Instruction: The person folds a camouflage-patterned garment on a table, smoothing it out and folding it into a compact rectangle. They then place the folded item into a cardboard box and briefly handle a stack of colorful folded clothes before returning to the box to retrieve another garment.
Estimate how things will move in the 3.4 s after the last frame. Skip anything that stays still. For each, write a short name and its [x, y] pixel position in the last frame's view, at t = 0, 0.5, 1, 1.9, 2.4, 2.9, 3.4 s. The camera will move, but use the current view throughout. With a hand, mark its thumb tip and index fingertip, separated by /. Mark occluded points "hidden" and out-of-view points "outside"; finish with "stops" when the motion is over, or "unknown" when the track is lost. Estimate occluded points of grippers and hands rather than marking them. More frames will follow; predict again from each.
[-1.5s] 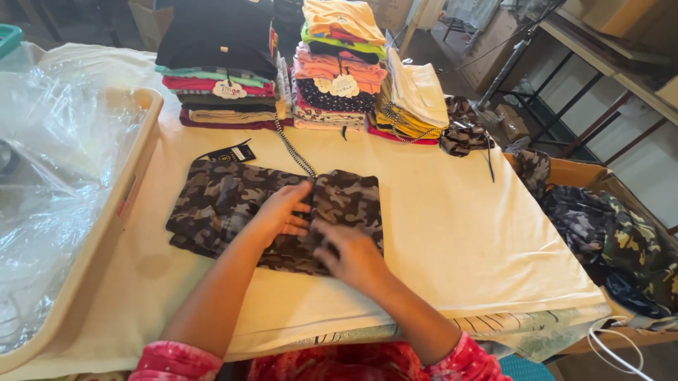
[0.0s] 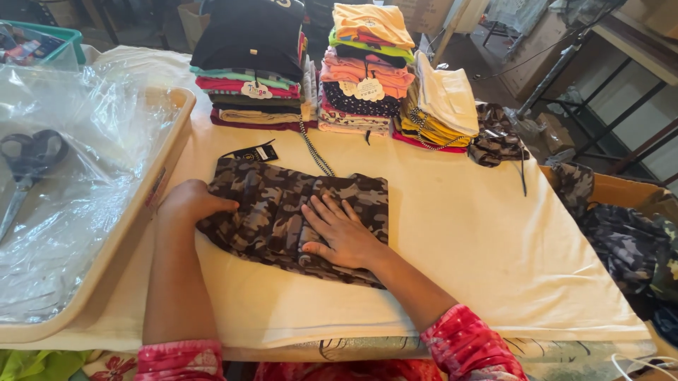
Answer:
brown camouflage garment with black tag: [295, 224] [298, 220] [344, 232] [341, 234] [339, 231] [342, 222] [325, 212]
left hand: [232, 209]/[204, 203] [234, 192]/[216, 180] [376, 206]/[361, 182] [345, 238]/[336, 192] [326, 214]/[308, 179] [377, 289]/[388, 266] [347, 235]/[353, 223]
right hand: [304, 247]/[305, 206] [304, 258]/[299, 219] [398, 175]/[371, 186] [347, 229]/[339, 217] [369, 199]/[378, 187] [393, 184]/[393, 175] [377, 242]/[362, 216]

